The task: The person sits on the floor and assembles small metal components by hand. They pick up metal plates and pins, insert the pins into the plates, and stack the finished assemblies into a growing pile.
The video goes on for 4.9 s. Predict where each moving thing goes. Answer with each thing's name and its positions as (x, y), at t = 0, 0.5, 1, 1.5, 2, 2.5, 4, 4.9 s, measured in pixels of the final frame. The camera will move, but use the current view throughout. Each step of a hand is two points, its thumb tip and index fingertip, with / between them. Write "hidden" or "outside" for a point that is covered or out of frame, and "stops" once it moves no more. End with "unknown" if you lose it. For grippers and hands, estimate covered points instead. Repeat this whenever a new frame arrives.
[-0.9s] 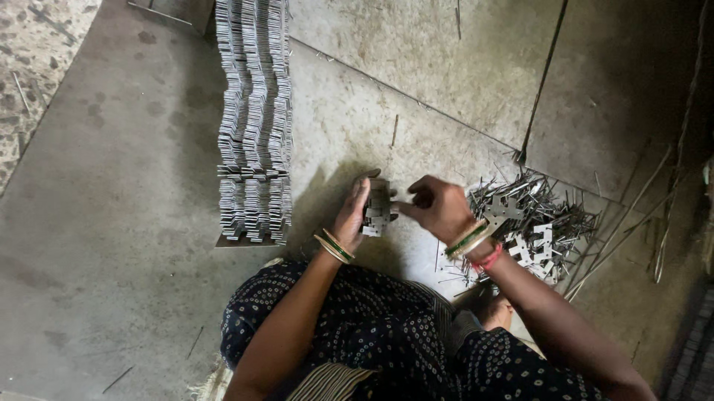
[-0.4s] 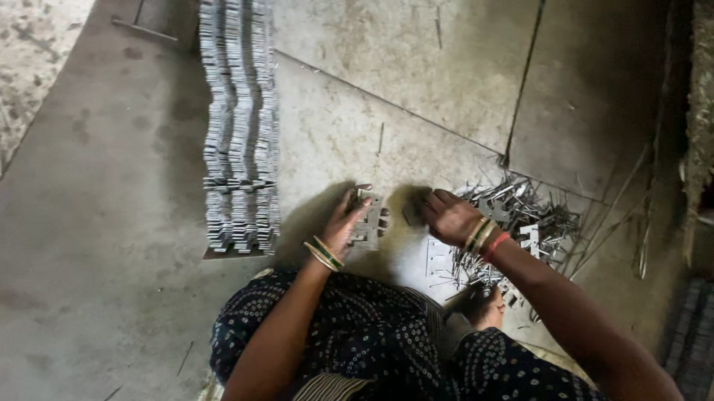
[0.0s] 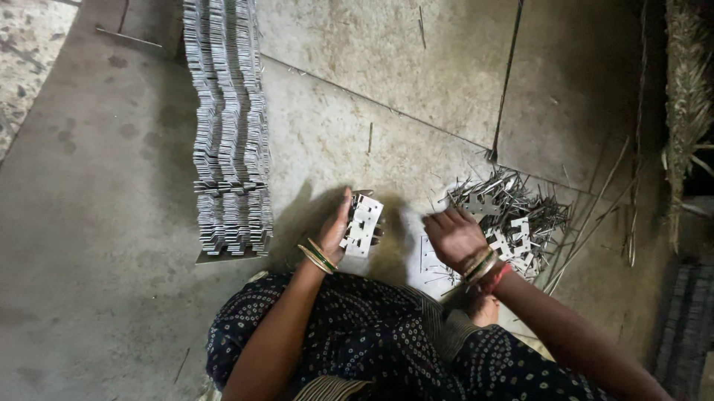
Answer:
small stack of E-shaped metal plates: (363, 225) (352, 233) (394, 232) (378, 229) (385, 221) (375, 212) (350, 204) (324, 193)
left hand: (348, 193)/(371, 198) (346, 200)/(362, 207) (399, 211)/(395, 204) (356, 188)/(374, 180) (373, 177)/(368, 161) (349, 191)/(332, 171) (230, 197)/(195, 197) (234, 197)/(205, 191)
right hand: (427, 228)/(421, 220) (420, 250)/(426, 249) (396, 253)/(399, 218) (389, 242)/(387, 207) (379, 217)/(378, 181) (381, 212)/(372, 181) (359, 211)/(350, 188) (312, 188)/(313, 182)

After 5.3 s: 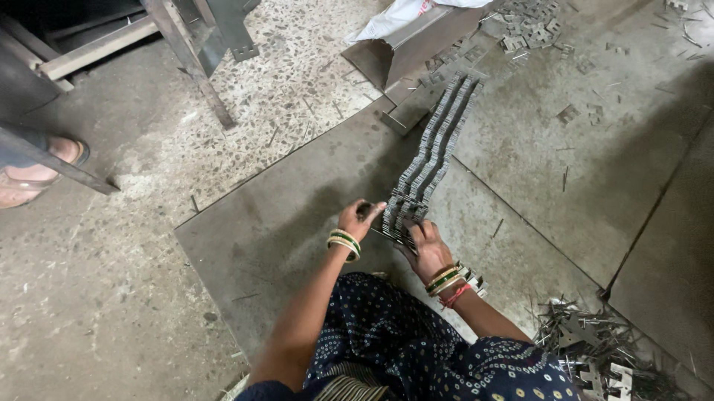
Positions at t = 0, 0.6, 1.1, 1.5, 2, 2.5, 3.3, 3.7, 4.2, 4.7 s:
small stack of E-shaped metal plates: (409, 229) (403, 234) (400, 230) (401, 230) (399, 231) (398, 232) (397, 233) (395, 231) (399, 221) (395, 221)
left hand: (385, 208)/(374, 211) (394, 214)/(386, 195) (393, 215)/(389, 195) (391, 213)/(389, 201) (389, 216)/(384, 199) (399, 189)/(391, 179) (390, 226)/(387, 203) (387, 209)/(380, 195) (391, 208)/(388, 190) (390, 208)/(384, 188)
right hand: (400, 245)/(408, 223) (415, 242)/(416, 231) (409, 240)/(408, 228) (419, 262)/(408, 228) (417, 264)/(414, 228) (409, 249)/(425, 213) (412, 273)/(408, 242) (396, 268)/(413, 231) (400, 236)/(398, 222) (403, 245)/(400, 223)

